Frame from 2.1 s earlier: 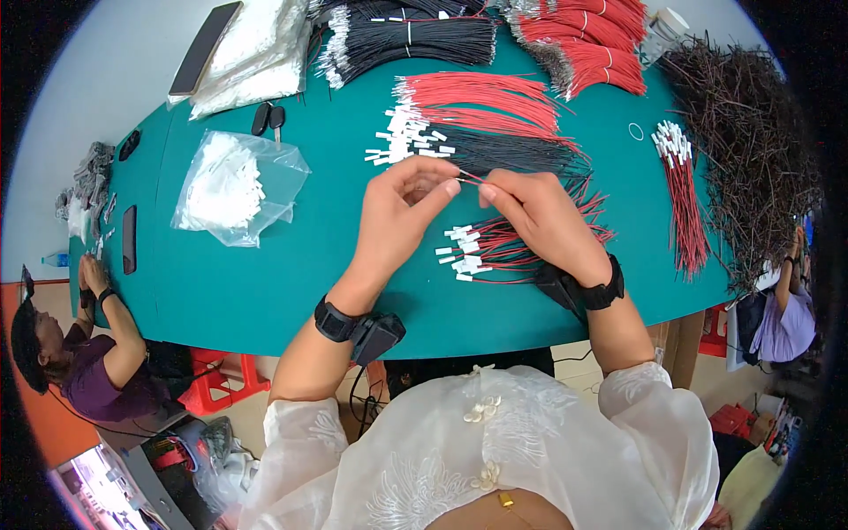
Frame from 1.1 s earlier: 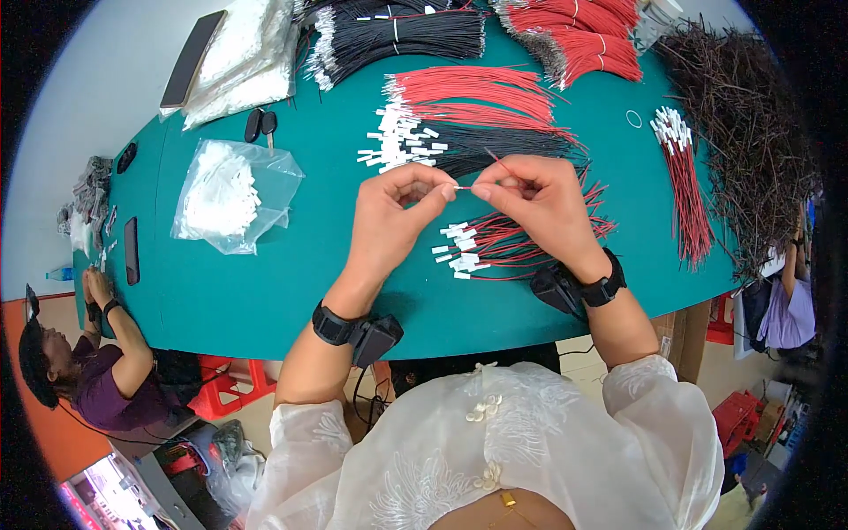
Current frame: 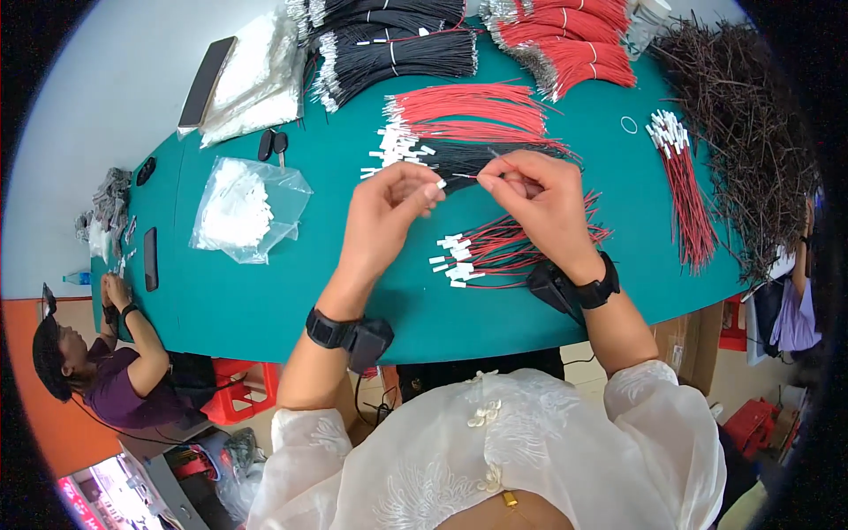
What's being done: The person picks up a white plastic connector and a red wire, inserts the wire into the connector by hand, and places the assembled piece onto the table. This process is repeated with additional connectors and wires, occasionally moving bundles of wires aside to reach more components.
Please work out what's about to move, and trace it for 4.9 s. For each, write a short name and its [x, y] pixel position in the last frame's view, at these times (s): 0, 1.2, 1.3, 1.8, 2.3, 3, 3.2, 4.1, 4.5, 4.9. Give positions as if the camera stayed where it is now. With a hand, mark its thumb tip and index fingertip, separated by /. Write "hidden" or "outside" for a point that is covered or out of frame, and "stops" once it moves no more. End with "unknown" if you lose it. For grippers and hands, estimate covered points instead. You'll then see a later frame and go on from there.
red wire: [472, 176] [457, 197] [456, 198] [459, 201] [461, 201] [458, 202] [459, 202] [458, 206] [455, 214] [466, 214]
red wire: [501, 159] [473, 176] [469, 182] [473, 195] [476, 196] [478, 199] [480, 199] [479, 204] [476, 201] [474, 197]
white connector with black wire: [440, 184] [443, 203] [441, 202] [436, 200] [439, 205] [436, 204] [437, 204] [440, 207] [450, 217] [451, 217]
left hand: [434, 185]/[435, 182] [438, 209]/[437, 197] [435, 207]/[433, 196] [430, 205]/[430, 192] [435, 212]/[432, 195] [434, 210]/[431, 195] [433, 210]/[430, 196] [436, 214]/[432, 199] [450, 222]/[448, 208] [452, 221]/[448, 214]
right hand: [487, 179]/[491, 174] [469, 199]/[471, 189] [469, 199]/[473, 190] [473, 202]/[478, 194] [475, 201]/[477, 194] [474, 202]/[475, 196] [474, 202]/[475, 196] [473, 207]/[474, 201] [464, 214]/[467, 207] [483, 211]/[489, 207]

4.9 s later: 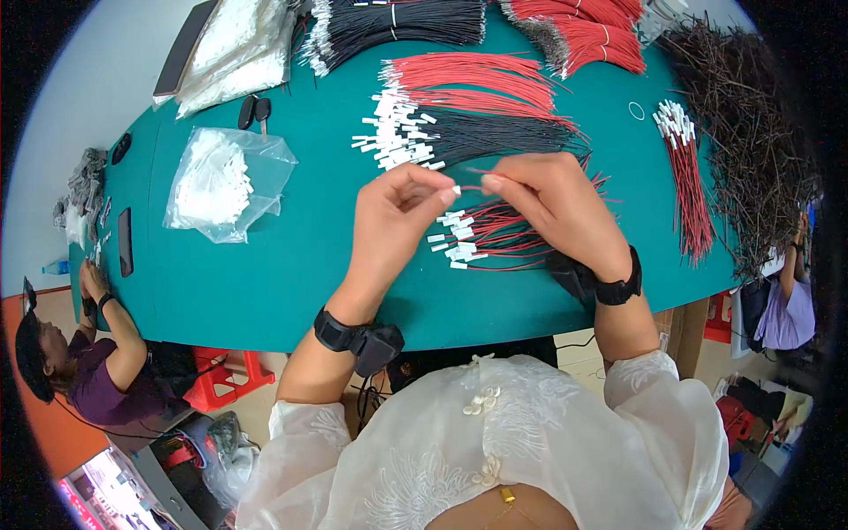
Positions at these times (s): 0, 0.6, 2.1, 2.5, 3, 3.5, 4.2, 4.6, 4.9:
red wire: [484, 171] [472, 152] [467, 171] [463, 175] stops
left hand: [457, 196]/[453, 188] [412, 170]/[406, 154] [433, 177]/[431, 159] [441, 183]/[438, 169] stops
right hand: [494, 187]/[499, 182] [493, 160]/[497, 157] [486, 177]/[485, 165] [480, 180]/[477, 170] [478, 180]/[480, 172] [487, 179]/[494, 174] [485, 181]/[493, 177] unknown

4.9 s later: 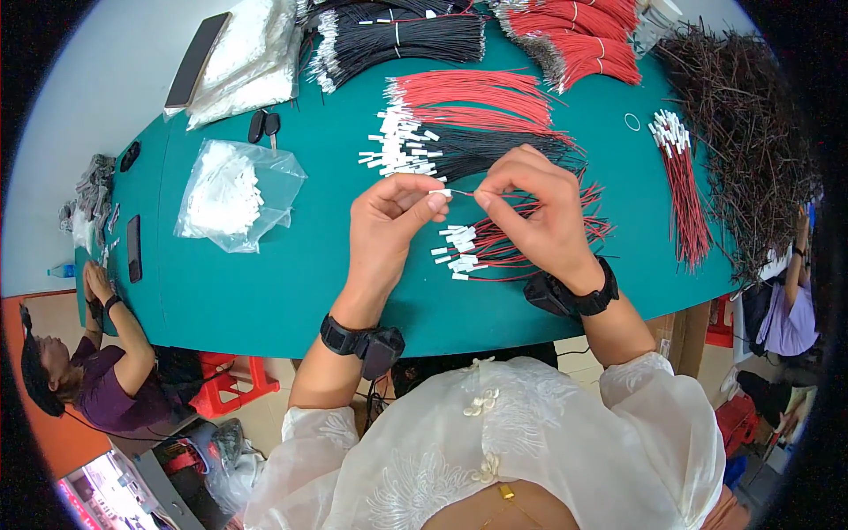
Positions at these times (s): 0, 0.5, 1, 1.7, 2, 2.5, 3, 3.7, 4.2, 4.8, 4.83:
red wire: [468, 195] [465, 197] [464, 199] [464, 202] [464, 200] [488, 222] hidden hidden hidden hidden hidden
white connector with black wire: [443, 193] [449, 199] [451, 203] [452, 203] [457, 213] [463, 228] hidden hidden hidden hidden hidden
right hand: [484, 197]/[493, 194] [479, 200]/[486, 194] [481, 198]/[483, 191] [474, 206]/[477, 200] [475, 205]/[477, 199] [505, 212]/[521, 206] [501, 186]/[503, 173] [501, 114]/[500, 104] [466, 106]/[468, 101] [467, 95]/[472, 93] [467, 97]/[473, 95]

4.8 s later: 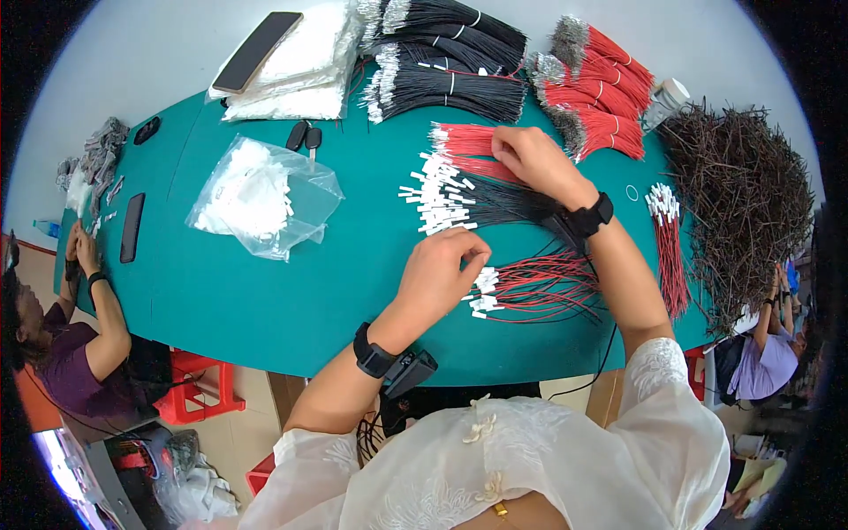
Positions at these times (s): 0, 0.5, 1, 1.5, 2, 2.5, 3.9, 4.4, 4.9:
small bunch of red wires: hidden hidden hidden [500, 135] [502, 119] [474, 169] [491, 203] [518, 224] [521, 229]
left hand: [483, 257]/[481, 253] [483, 256]/[482, 252] [482, 257]/[482, 252] [481, 254]/[480, 250] [480, 234]/[478, 221] [394, 182]/[408, 169] [465, 219]/[468, 205] [470, 228]/[471, 220] [469, 233]/[469, 226]
right hand: [501, 154]/[506, 153] [508, 172]/[513, 164] [506, 177]/[511, 170] [507, 143]/[510, 147] [514, 125]/[514, 128] [488, 175]/[493, 172] [492, 216]/[492, 217] [505, 234]/[507, 231] [502, 238]/[501, 232]

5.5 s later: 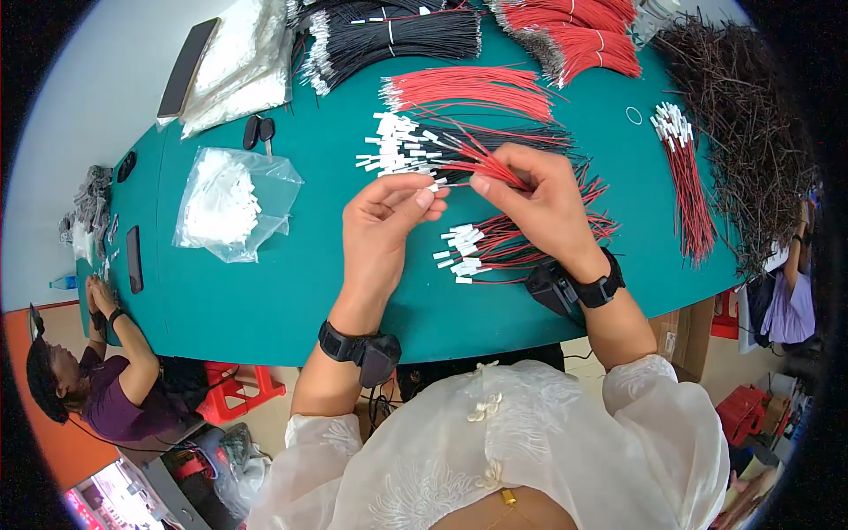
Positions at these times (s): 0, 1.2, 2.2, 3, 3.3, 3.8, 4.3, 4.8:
small bunch of red wires: [501, 172] [489, 183] [483, 186] [501, 150] [496, 167] [495, 177] stops
white connector with black wire: [436, 187] [439, 194] [445, 199] [476, 236] hidden hidden hidden hidden
left hand: [426, 193]/[428, 177] [437, 201]/[432, 187] [442, 202]/[438, 190] [476, 236]/[473, 231] [473, 232]/[470, 222] [439, 196]/[438, 183] [435, 195]/[436, 188] [440, 201]/[442, 191]
right hand: [478, 182]/[490, 183] [468, 192]/[480, 189] [464, 199]/[468, 187] [506, 164]/[513, 158] [500, 176]/[508, 169] [475, 194]/[480, 189] stops

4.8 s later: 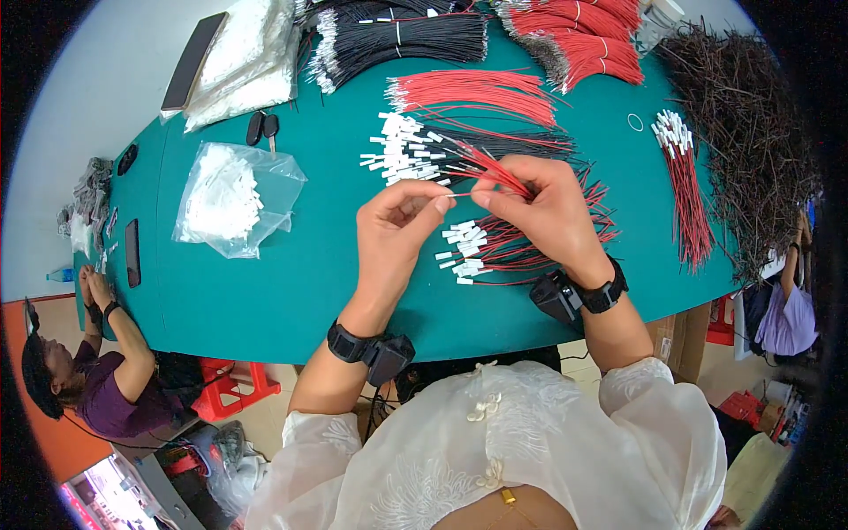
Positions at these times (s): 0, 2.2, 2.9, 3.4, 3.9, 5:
white connector with black wire: hidden [446, 194] [449, 197] [453, 199] [430, 187] hidden
left hand: [444, 201]/[446, 192] [436, 189]/[445, 187] [443, 195]/[449, 187] [447, 198]/[451, 193] [433, 203]/[429, 192] [436, 193]/[439, 182]
right hand: [478, 200]/[486, 193] [493, 192]/[497, 182] [484, 191]/[490, 184] [484, 191]/[488, 184] [503, 166]/[506, 167] [490, 192]/[491, 179]

